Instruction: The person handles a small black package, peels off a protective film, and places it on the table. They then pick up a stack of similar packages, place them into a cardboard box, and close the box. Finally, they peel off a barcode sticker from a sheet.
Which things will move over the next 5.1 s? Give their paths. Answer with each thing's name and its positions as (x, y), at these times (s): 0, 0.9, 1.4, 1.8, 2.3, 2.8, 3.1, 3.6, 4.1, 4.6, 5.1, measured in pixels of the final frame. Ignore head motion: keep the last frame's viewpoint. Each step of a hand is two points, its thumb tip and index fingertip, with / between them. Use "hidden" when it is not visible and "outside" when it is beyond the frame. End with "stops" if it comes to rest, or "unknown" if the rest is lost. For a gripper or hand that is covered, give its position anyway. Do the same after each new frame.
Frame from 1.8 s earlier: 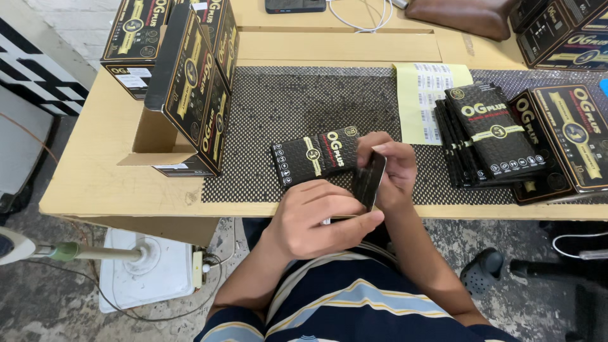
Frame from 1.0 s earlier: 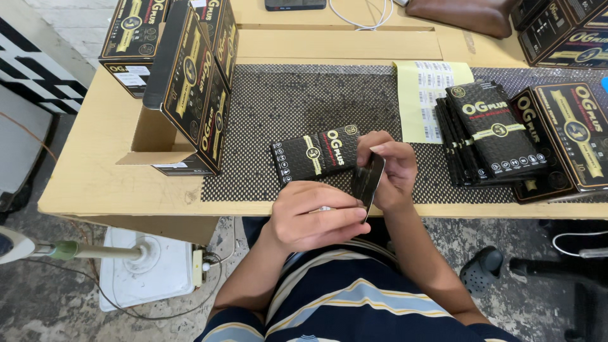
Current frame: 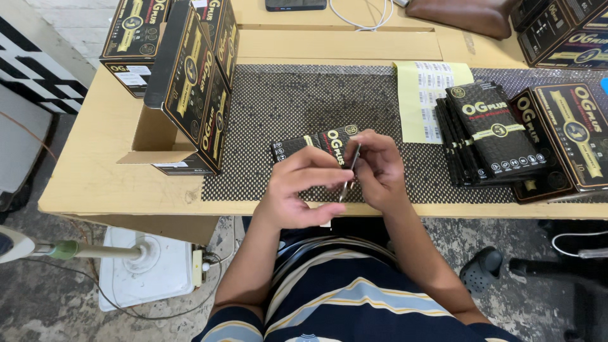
phone display panel: (350, 173) (354, 119) (355, 118) (345, 127) (336, 139) (330, 145) (347, 126) (360, 118) (329, 112) (351, 134) (357, 143)
clear printed protective film: hidden hidden hidden hidden hidden hidden hidden hidden (329, 112) (351, 134) (357, 143)
left hand: (348, 212)/(349, 181) (328, 167)/(311, 129) (332, 169)/(321, 137) (330, 171)/(314, 137) (321, 170)/(309, 156) (319, 166)/(306, 174) (329, 171)/(311, 139) (339, 176)/(349, 153) (311, 173)/(303, 141) (313, 185)/(311, 152) (320, 185)/(323, 149)
right hand: (357, 163)/(358, 144) (366, 143)/(394, 101) (368, 142)/(398, 102) (361, 151)/(389, 105) (352, 166)/(361, 122) (346, 168)/(353, 124) (362, 150)/(373, 109) (367, 144)/(394, 103) (354, 148)/(364, 114) (410, 130)/(406, 116) (415, 134)/(415, 124)

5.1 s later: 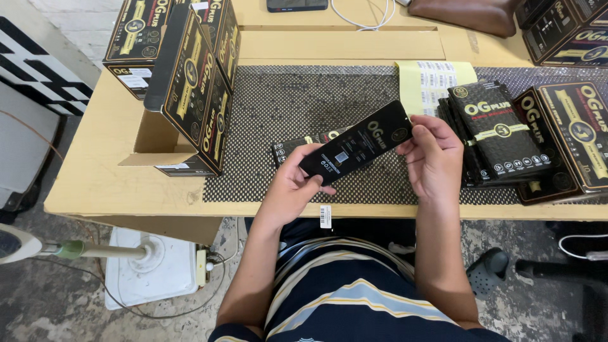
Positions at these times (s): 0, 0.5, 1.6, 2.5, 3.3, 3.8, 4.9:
phone display panel: (357, 143) (359, 141) (325, 125) (323, 131) (319, 132) (320, 134) (326, 133)
clear printed protective film: (357, 143) (359, 141) (325, 147) (326, 176) stops
left hand: (320, 186)/(323, 150) (332, 189)/(322, 146) (283, 158)/(262, 139) (276, 161)/(258, 148) (272, 164)/(255, 150) (270, 162)/(255, 150) (275, 157)/(263, 143)
right hand: (415, 134)/(416, 125) (408, 131)/(415, 131) (366, 176)/(369, 175) (386, 178)/(388, 177) (383, 175)/(384, 173) (386, 175)/(387, 174) (386, 178)/(390, 177)

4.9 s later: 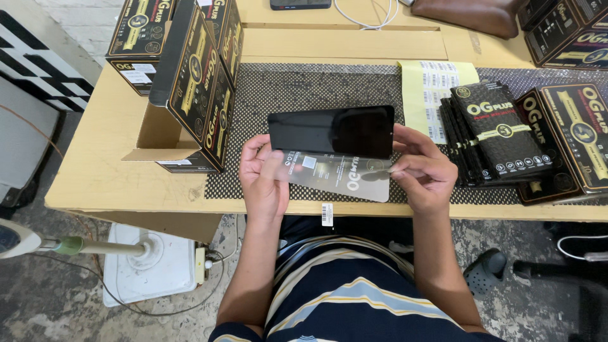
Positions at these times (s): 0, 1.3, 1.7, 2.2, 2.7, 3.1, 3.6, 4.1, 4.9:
left hand: (280, 156)/(268, 142) (281, 165)/(268, 155) stops
right hand: (391, 177)/(394, 177) (400, 180)/(403, 178) stops

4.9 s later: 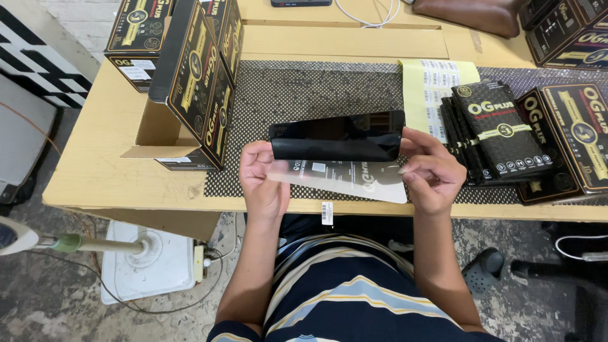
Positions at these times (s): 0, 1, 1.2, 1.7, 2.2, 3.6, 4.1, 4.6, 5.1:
phone display panel: (337, 137) (336, 140) (340, 141) (345, 147) (349, 152) (352, 176) (352, 177) (353, 177) (362, 184)
clear printed protective film: (338, 179) (336, 140) (340, 141) (345, 147) (349, 152) (352, 150) (352, 151) (353, 152) (363, 161)
left hand: (285, 165)/(269, 153) (285, 162)/(270, 148) (287, 160)/(274, 146) (289, 161)/(280, 141) (298, 163)/(296, 139) (295, 160)/(297, 163) (294, 161)/(295, 165) (296, 161)/(298, 165) (311, 172)/(309, 177)
right hand: (405, 179)/(408, 178) (410, 170)/(414, 162) (413, 164)/(424, 160) (407, 174)/(408, 170) (412, 164)/(411, 162) (422, 146)/(422, 149) (421, 145)/(422, 146) (424, 147)/(423, 149) (437, 144)/(437, 147)

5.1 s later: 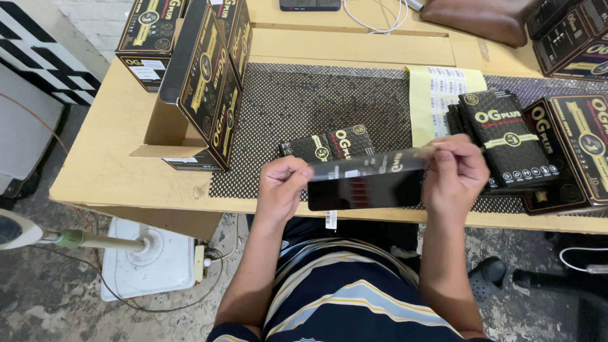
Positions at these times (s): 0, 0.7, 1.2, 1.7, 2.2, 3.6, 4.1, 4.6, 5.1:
phone display panel: (366, 188) (380, 197) (382, 194) (382, 193) (382, 190) (370, 166) (362, 153) (339, 116) (361, 133)
clear printed protective film: (368, 165) (384, 203) (384, 216) (385, 204) (387, 200) (370, 166) (362, 153) (339, 116) (361, 133)
left hand: (316, 175)/(313, 179) (325, 182)/(324, 189) (323, 183)/(323, 181) (323, 182)/(323, 182) (324, 181)/(324, 182) (319, 173)/(323, 169) (303, 165)/(307, 161) (326, 175)/(311, 141) (344, 191)/(340, 161)
right hand: (442, 150)/(443, 153) (452, 226)/(473, 218) (438, 265)/(463, 272) (460, 246)/(460, 241) (459, 237)/(464, 234) (334, 242)/(331, 179) (430, 191)/(437, 153) (354, 190)/(352, 155) (357, 184)/(352, 179)

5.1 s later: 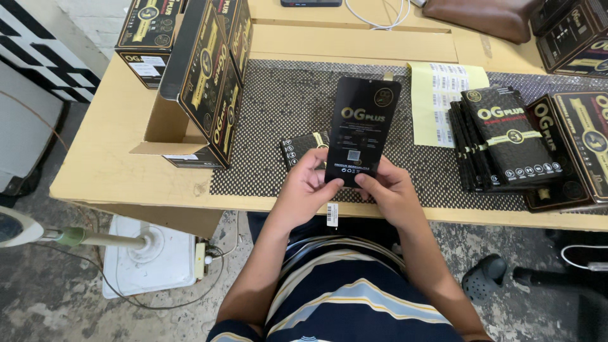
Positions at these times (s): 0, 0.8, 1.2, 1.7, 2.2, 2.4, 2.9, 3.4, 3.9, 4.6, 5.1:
phone display panel: (361, 131) (364, 130) (376, 122) (338, 130) (328, 132) (319, 130) (326, 136) (338, 140) (344, 141) stops
clear printed protective film: (361, 131) (364, 130) (376, 122) hidden hidden hidden hidden hidden hidden hidden hidden
small white barcode sticker: (332, 215) (332, 215) (332, 215) (332, 215) (332, 215) (332, 215) (331, 214) (365, 176) (348, 167) stops
left hand: (344, 189)/(341, 159) (350, 189)/(341, 155) (363, 203)/(352, 153) (360, 203)/(349, 146) (323, 181)/(327, 140) (314, 178)/(318, 141) (320, 180)/(328, 149) (323, 187)/(335, 155) (323, 189)/(339, 157) stops
right hand: (358, 182)/(353, 177) (370, 175)/(361, 178) (373, 173)/(365, 172) (340, 195)/(351, 156) (344, 199)/(341, 175) (355, 214)/(348, 203) (351, 242)/(331, 230) (356, 192)/(371, 166) (344, 169)/(349, 154) (343, 168)/(348, 152) (342, 167)/(364, 145)

